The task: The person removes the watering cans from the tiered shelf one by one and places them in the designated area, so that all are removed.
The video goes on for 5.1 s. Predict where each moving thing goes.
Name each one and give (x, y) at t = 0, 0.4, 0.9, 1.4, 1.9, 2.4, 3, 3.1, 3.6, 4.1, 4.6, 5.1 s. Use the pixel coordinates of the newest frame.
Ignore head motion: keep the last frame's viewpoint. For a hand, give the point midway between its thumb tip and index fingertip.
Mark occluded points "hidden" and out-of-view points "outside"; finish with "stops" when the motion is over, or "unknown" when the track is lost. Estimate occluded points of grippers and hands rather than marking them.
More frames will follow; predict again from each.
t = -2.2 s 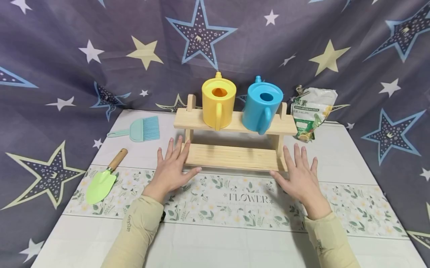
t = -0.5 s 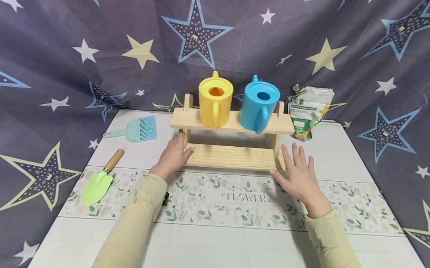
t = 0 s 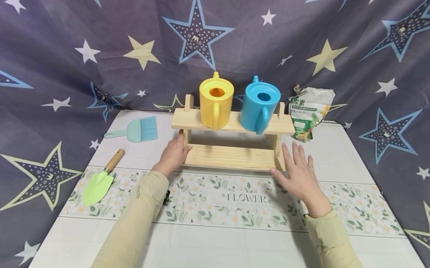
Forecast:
blue watering can: (259, 107) (259, 107) (259, 107) (259, 107) (259, 107) (259, 107) (259, 107) (259, 107) (259, 107) (261, 107) (269, 109) (281, 112)
right hand: (273, 155) (275, 149) (275, 141) (271, 136) (267, 131) (261, 127) (255, 126) (255, 126) (255, 125) (257, 124) (267, 125) (280, 130)

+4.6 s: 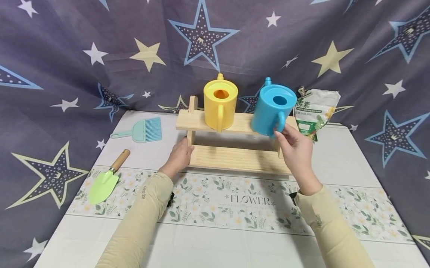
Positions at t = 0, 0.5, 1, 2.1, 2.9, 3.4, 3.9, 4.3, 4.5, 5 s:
blue watering can: (273, 110) (285, 113) (300, 117) (326, 124) (334, 133) (333, 140) (330, 143) (329, 146) (328, 147) (322, 148)
right hand: (271, 127) (285, 132) (299, 136) (327, 146) (335, 152) (335, 158) (332, 160) (328, 162) (326, 163) (324, 164)

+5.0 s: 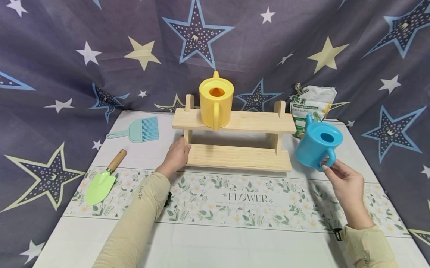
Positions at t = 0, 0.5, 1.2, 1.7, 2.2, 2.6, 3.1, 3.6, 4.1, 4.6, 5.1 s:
blue watering can: (318, 145) (315, 147) (312, 149) (311, 150) (311, 151) stops
right hand: (321, 161) (317, 162) (315, 163) (313, 164) (313, 165) (312, 168) (309, 173) (307, 174) (311, 172) (326, 164) (333, 158)

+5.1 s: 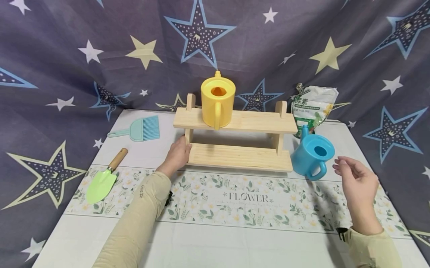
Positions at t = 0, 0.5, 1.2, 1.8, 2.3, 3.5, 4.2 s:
right hand: (335, 158) (326, 154) (313, 150) (303, 147) (296, 145) (272, 142) (256, 139)

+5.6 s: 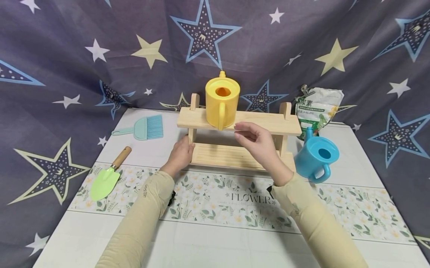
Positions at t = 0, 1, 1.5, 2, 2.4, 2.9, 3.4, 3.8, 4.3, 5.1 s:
yellow watering can: (222, 102) (222, 102) (222, 102) (222, 102) (222, 102) (222, 102) (222, 103) (222, 104) (224, 105) (237, 106)
right hand: (231, 130) (220, 126) (218, 125) (216, 124) (213, 122) (213, 121) (215, 122) (217, 122) (220, 123) (235, 125)

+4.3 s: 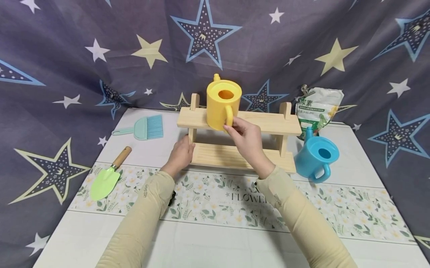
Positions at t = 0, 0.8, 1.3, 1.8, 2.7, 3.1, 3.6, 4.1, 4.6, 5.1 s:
yellow watering can: (224, 105) (237, 106) (250, 107) (265, 109) (297, 113) (314, 114) (336, 115) (353, 119) (368, 125) (375, 132)
right hand: (220, 123) (235, 125) (249, 127) (263, 129) (296, 135) (312, 137) (335, 137) (350, 141) (364, 146) (371, 152)

